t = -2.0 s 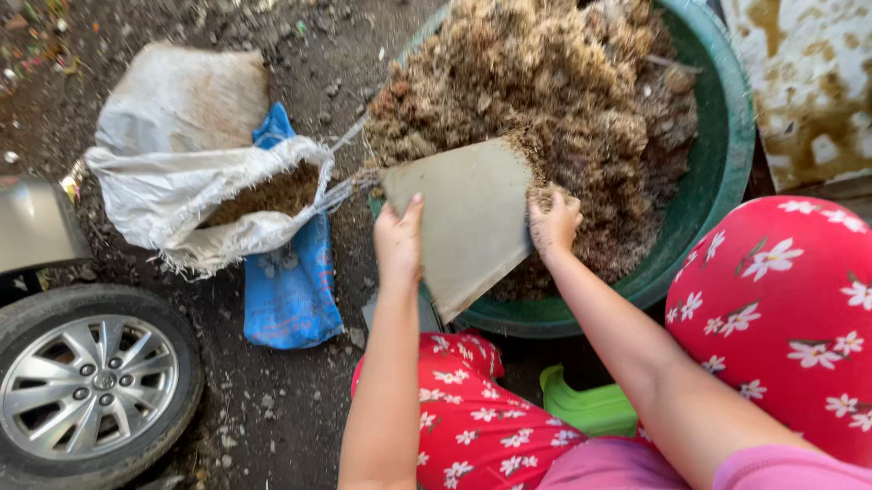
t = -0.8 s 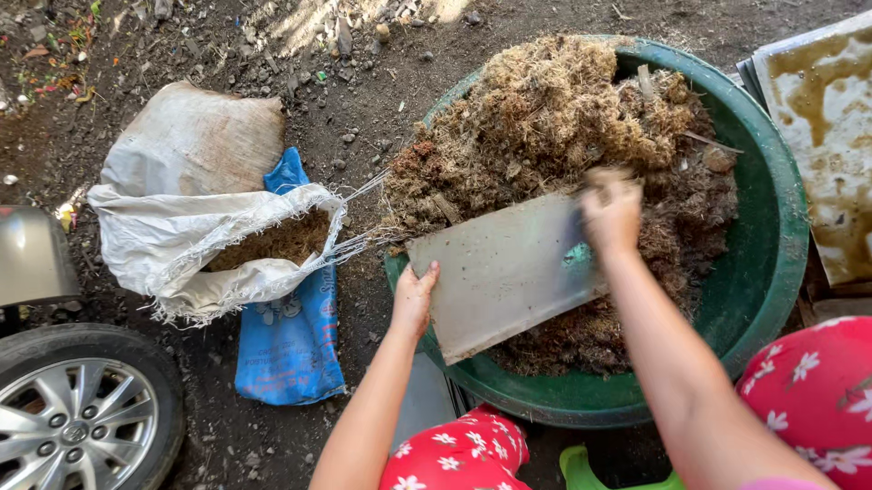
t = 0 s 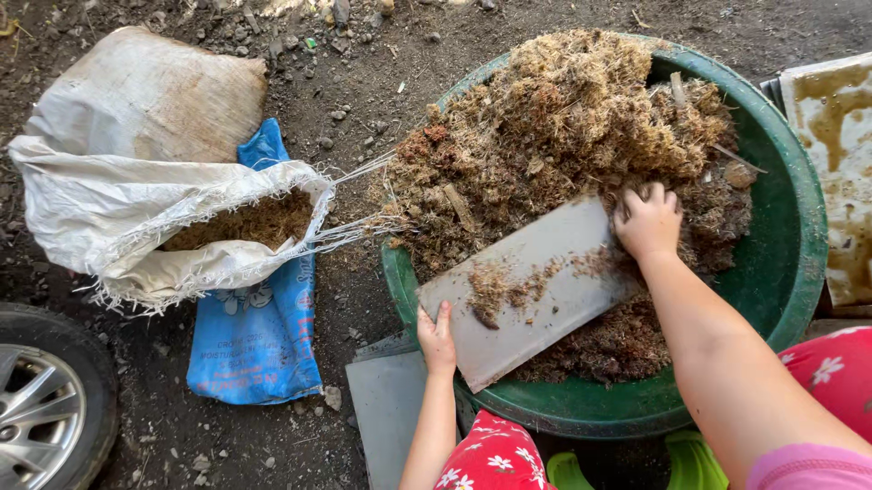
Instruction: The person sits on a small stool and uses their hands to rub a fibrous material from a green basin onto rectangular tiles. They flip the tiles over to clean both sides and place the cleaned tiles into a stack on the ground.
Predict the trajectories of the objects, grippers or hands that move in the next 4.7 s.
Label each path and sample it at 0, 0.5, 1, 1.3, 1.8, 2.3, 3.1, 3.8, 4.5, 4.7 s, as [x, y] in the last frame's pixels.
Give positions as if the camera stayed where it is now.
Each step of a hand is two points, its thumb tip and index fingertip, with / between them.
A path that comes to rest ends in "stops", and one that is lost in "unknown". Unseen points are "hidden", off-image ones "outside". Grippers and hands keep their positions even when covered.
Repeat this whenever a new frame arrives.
gray rectangular tile: [525, 291] [520, 284] [516, 286] [521, 292] [533, 288] [537, 291] [539, 288] [528, 286] [521, 242] [530, 235]
left hand: [446, 297]/[430, 282] [435, 299]/[420, 287] [435, 299]/[421, 288] [437, 301]/[421, 288] [411, 307]/[430, 290] [431, 305]/[430, 298] [443, 308]/[444, 308] [428, 308]/[450, 301] [478, 223]/[445, 214] [480, 217]/[449, 193]
right hand: [618, 211]/[626, 195] [487, 298]/[491, 275] [527, 298]/[541, 272] [493, 264]/[492, 225] [614, 203]/[623, 159] [531, 227]/[537, 199] [584, 206]/[596, 186] [612, 245]/[627, 225] [573, 221]/[577, 201] [596, 239]/[607, 223]

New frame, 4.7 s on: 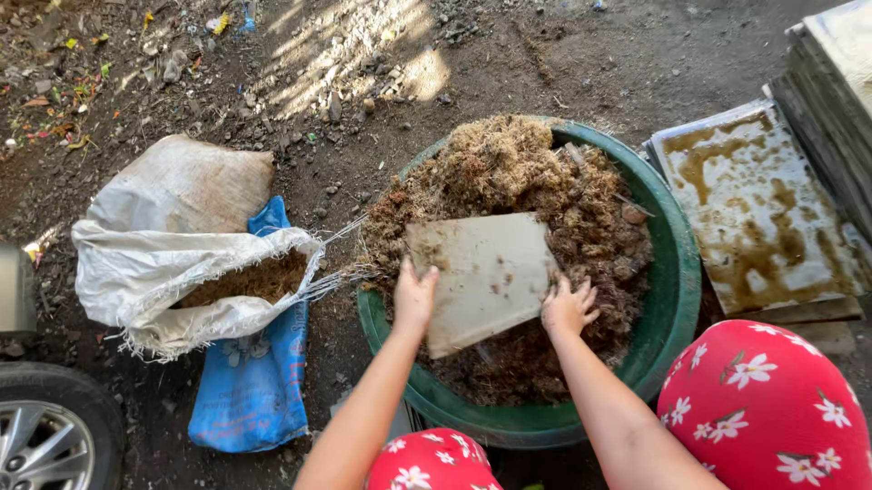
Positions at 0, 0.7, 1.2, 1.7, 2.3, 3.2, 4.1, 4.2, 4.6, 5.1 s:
gray rectangular tile: [482, 279] [448, 333] [304, 355] outside [368, 439] stops
stained gray rectangular tile: hidden hidden [468, 326] [468, 326] [468, 326] [486, 302] [392, 223] [417, 236] [471, 296] [404, 333]
left hand: [437, 266]/[416, 249] [411, 284]/[395, 261] [246, 423]/[227, 416] outside [474, 354]/[479, 347] [465, 317]/[454, 316] [318, 237]/[304, 225] [340, 255]/[331, 244] [403, 334]/[399, 327] [334, 395]/[323, 385]
right hand: [551, 283]/[560, 269] [536, 317]/[545, 299] [544, 324]/[550, 303] [558, 328]/[562, 309] [520, 367]/[516, 361] [488, 363]/[484, 375] [573, 274]/[583, 258] [579, 244]/[585, 222] [550, 209]/[546, 168] [559, 251]/[561, 212]

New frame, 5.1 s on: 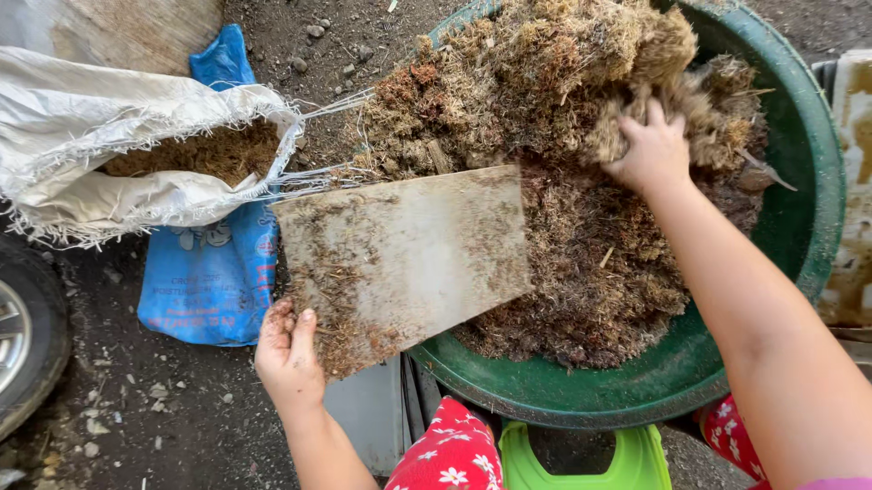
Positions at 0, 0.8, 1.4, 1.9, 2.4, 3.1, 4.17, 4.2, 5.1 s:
stained gray rectangular tile: [406, 261] [429, 256] [449, 241] [533, 219] [517, 242] [504, 252] [509, 246] [508, 246] [516, 253]
clump of brown fibrous material: hidden [644, 195] [595, 191] [507, 207] [631, 151] [591, 151] [577, 235] [594, 227] [560, 161]
left hand: [310, 313]/[297, 299] [349, 292]/[337, 278] [378, 265]/[364, 252] [435, 243]/[418, 231] [451, 275]/[434, 264] [451, 298]/[436, 289] [448, 312]/[426, 283] [449, 313]/[426, 284] [454, 314]/[431, 289]
right hand: [600, 172]/[619, 120] [592, 260]/[613, 199] [582, 213]/[612, 169] [451, 249]/[470, 195] [607, 182]/[614, 153] [572, 172]/[574, 163] [566, 237]/[571, 235] [576, 232]/[581, 229] [559, 177]/[564, 151]

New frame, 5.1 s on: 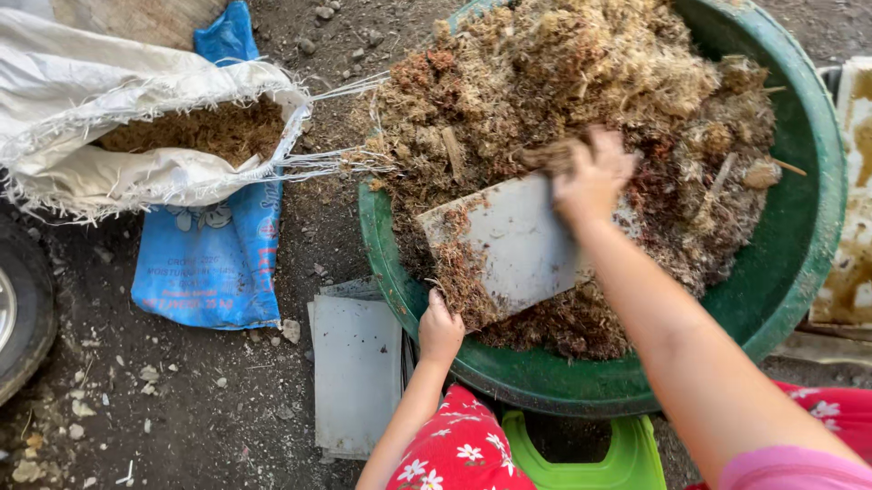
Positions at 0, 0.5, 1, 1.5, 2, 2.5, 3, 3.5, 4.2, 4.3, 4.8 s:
stained gray rectangular tile: [520, 245] [541, 231] [548, 222] [537, 222] [534, 221] [538, 199] [546, 186] [531, 213] [532, 240] [515, 234] [534, 229]
clump of brown fibrous material: [565, 157] [495, 190] [449, 227] [494, 268] [454, 267] hidden hidden hidden hidden hidden hidden
left hand: [455, 304]/[433, 279] [463, 303]/[440, 279] [462, 295]/[437, 268] [459, 282]/[441, 263] [402, 251]/[448, 239] [464, 219]/[459, 205] [486, 185]/[477, 166] [476, 201]/[452, 179] [467, 215]/[446, 180] [467, 225]/[446, 193] [455, 220]/[449, 201]
right hand: [563, 172]/[570, 147] [493, 195]/[491, 174] [452, 240]/[436, 228] [502, 265]/[478, 250] [451, 282]/[439, 260] [534, 219]/[551, 200] [572, 241]/[615, 208] [570, 273]/[603, 235] [508, 209]/[513, 177] [554, 203]/[557, 176] [502, 187]/[490, 145]

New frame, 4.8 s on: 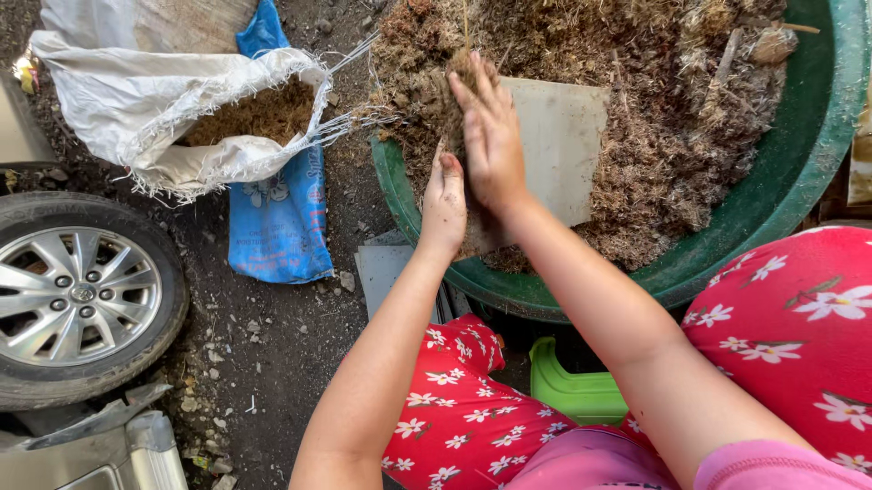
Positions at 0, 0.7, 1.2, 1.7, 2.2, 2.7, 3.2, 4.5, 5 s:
stained gray rectangular tile: [531, 157] [512, 151] [495, 103] [520, 126] [480, 156] [522, 156] [505, 160] [518, 151] [457, 132]
left hand: [448, 157]/[452, 144] [437, 148]/[426, 138] [414, 109]/[405, 87] [455, 116]/[485, 116] [406, 139]/[386, 122] [446, 129]/[434, 112] [445, 139]/[424, 124] [449, 113]/[431, 93] [376, 97]/[366, 77]
right hand: [477, 116]/[463, 79] [526, 158]/[519, 124] [598, 171]/[616, 138] [614, 209]/[625, 162] [590, 154]/[607, 107] [476, 145]/[475, 110] [579, 144]/[587, 118] [618, 178]/[622, 150] [585, 236]/[600, 188]

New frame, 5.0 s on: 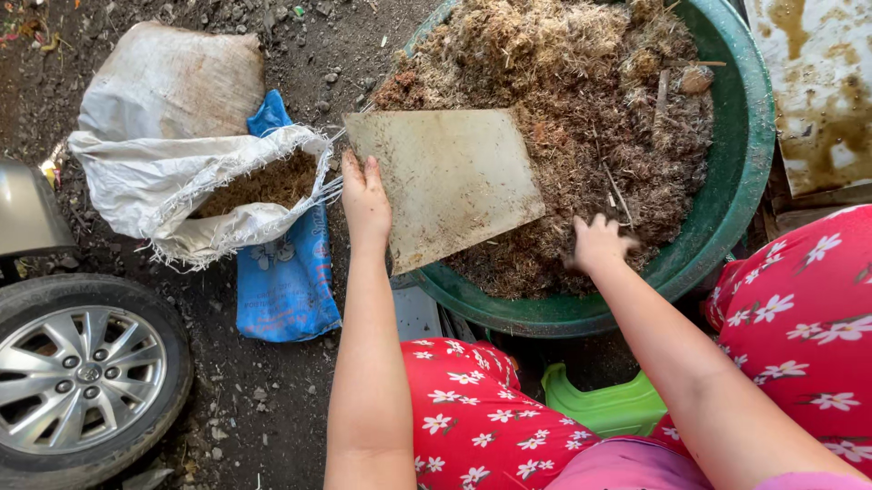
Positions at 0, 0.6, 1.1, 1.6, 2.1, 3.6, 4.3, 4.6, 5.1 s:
stained gray rectangular tile: [444, 182] [468, 181] [499, 183] [502, 174] [506, 182] [506, 177] [505, 188] [486, 198] [452, 225]
left hand: [373, 159]/[363, 145] [403, 153]/[393, 142] [409, 151]/[424, 153] [422, 137]/[434, 133] [420, 140]/[430, 138] [429, 144]/[439, 147] [415, 157]/[427, 152] [427, 181]/[411, 170] [376, 223]/[365, 213]
right hand: [572, 266]/[578, 222] [546, 222]/[555, 194] [458, 161]/[462, 131] [479, 114]/[487, 90] [440, 113]/[435, 82] [487, 216]/[492, 173] [458, 164]/[459, 127] [549, 160]/[553, 137] [475, 170]/[478, 140]

